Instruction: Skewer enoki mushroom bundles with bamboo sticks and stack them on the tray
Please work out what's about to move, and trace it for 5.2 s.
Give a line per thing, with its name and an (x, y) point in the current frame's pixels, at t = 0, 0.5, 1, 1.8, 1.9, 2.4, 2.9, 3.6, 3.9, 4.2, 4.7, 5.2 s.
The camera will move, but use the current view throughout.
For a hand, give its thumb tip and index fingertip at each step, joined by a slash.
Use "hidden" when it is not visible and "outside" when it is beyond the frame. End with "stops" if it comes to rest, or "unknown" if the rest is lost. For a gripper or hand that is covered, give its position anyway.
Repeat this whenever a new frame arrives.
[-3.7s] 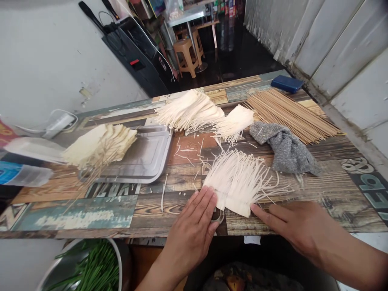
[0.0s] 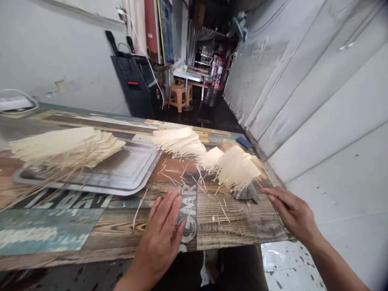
wide enoki mushroom bundle: (236, 168) (219, 197) (221, 212) (223, 218) (224, 218) (224, 218) (224, 215) (225, 209) (225, 207) (214, 202) (219, 204) (235, 189)
bamboo skewer: (259, 185) (251, 210) (234, 227) (236, 235) (236, 235) (238, 234) (236, 229) (231, 224) (231, 226) (229, 228) (229, 228) (243, 220)
left hand: (180, 217)/(183, 198) (181, 213)/(187, 188) (218, 224)/(219, 201) (217, 221)/(217, 203) (217, 220)/(218, 203) (216, 220)/(217, 203) (216, 217)/(219, 204) (222, 221)/(226, 199) (230, 232)/(232, 206) (228, 234)/(231, 209) (228, 225)/(231, 202) (188, 177)/(189, 159)
right hand: (271, 197)/(263, 192) (260, 228)/(249, 222) (247, 249)/(235, 232) (259, 269)/(238, 241) (260, 270)/(238, 241) (259, 267)/(238, 241) (257, 258)/(237, 234) (245, 245)/(232, 229) (243, 254)/(233, 232) (241, 256)/(227, 234) (239, 252)/(227, 232) (251, 250)/(247, 229)

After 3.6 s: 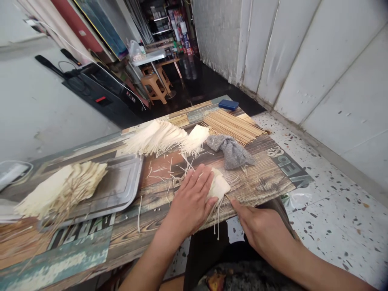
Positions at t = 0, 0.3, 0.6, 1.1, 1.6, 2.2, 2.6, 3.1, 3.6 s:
wide enoki mushroom bundle: (217, 186) (216, 184) (204, 184) (210, 183) (200, 169) (160, 188) (174, 164) (161, 197) (130, 201)
bamboo skewer: (228, 197) (228, 199) (227, 201) (228, 201) (219, 198) (167, 221) (194, 179) (187, 204) (157, 214)
left hand: (216, 198)/(215, 176) (227, 205)/(223, 180) (228, 206)/(226, 183) (224, 199)/(224, 176) (140, 182)/(150, 158) (109, 196)/(142, 167) (129, 184)/(129, 170) (151, 210)/(158, 181) (97, 264)/(145, 210)
right hand: (244, 212)/(231, 200) (244, 221)/(232, 203) (244, 222)/(228, 206) (242, 219)/(228, 204) (235, 224)/(223, 207) (191, 242)/(174, 229) (209, 191)/(199, 186) (202, 213)/(199, 210) (171, 222)/(172, 217)

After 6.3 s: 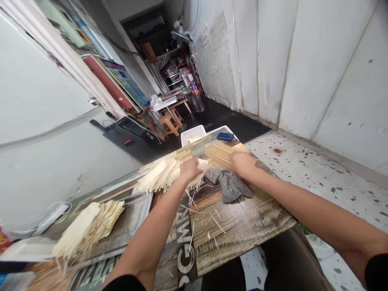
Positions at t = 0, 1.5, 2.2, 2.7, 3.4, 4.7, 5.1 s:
enoki mushroom bundle: (199, 168) (205, 216) stops
bamboo skewer: hidden (242, 223) (237, 240) stops
left hand: (203, 166)/(198, 164) (220, 228)/(219, 204) (219, 233)/(215, 205) stops

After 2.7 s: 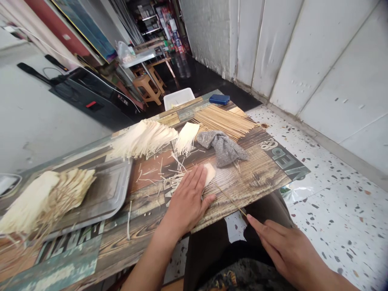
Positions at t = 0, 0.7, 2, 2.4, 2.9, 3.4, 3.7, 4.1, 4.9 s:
right hand: (264, 234)/(246, 217) (263, 233)/(246, 217) (264, 234)/(247, 217) (265, 235)/(247, 218) (264, 234)/(246, 216) (264, 233)/(246, 216) (262, 232)/(245, 214) (260, 231)/(244, 215) (256, 230)/(239, 214)

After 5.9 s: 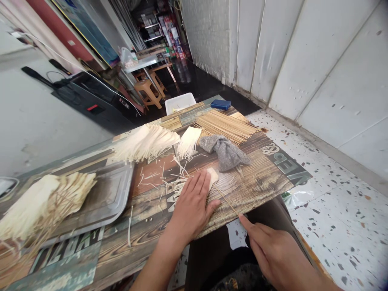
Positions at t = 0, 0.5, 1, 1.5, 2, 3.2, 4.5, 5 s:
enoki mushroom bundle: (201, 181) (202, 180) (201, 180) (202, 180) (203, 182) (201, 187) (214, 205) (214, 207)
bamboo skewer: (228, 202) (224, 201) (220, 198) (217, 195) (214, 187) (219, 186) (239, 207) (240, 209)
enoki mushroom bundle: (189, 141) (189, 141) (189, 141) (189, 141) (189, 141) hidden (196, 175) (197, 174)
left hand: (219, 200)/(211, 175) (219, 200)/(212, 174) (219, 199)/(212, 174) (218, 198)/(211, 175) (208, 194)/(202, 168) unknown
right hand: (254, 235)/(238, 216) (246, 230)/(230, 211) (238, 226)/(224, 209) (234, 218)/(220, 200) (225, 202)/(217, 191) (230, 198)/(220, 197) (262, 234)/(242, 215) (264, 235)/(244, 217)

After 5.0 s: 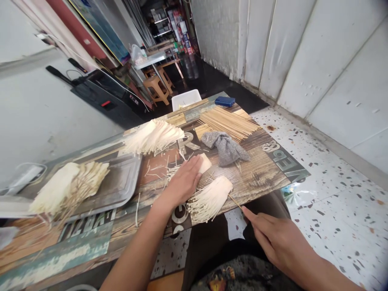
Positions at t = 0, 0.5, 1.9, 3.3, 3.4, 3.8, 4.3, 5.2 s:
enoki mushroom bundle: (212, 198) (211, 198) (210, 197) (206, 192) (206, 191) (205, 189) (205, 185) (205, 178)
bamboo skewer: (235, 201) (235, 201) (232, 199) (225, 195) (224, 195) (222, 192) (220, 191) (216, 187)
right hand: (256, 225)/(239, 209) (256, 225)/(240, 208) (252, 224)/(233, 205) (241, 220)/(230, 202) (240, 219)/(228, 202) (236, 217)/(226, 199) (234, 213)/(224, 197) (229, 211)/(218, 194)

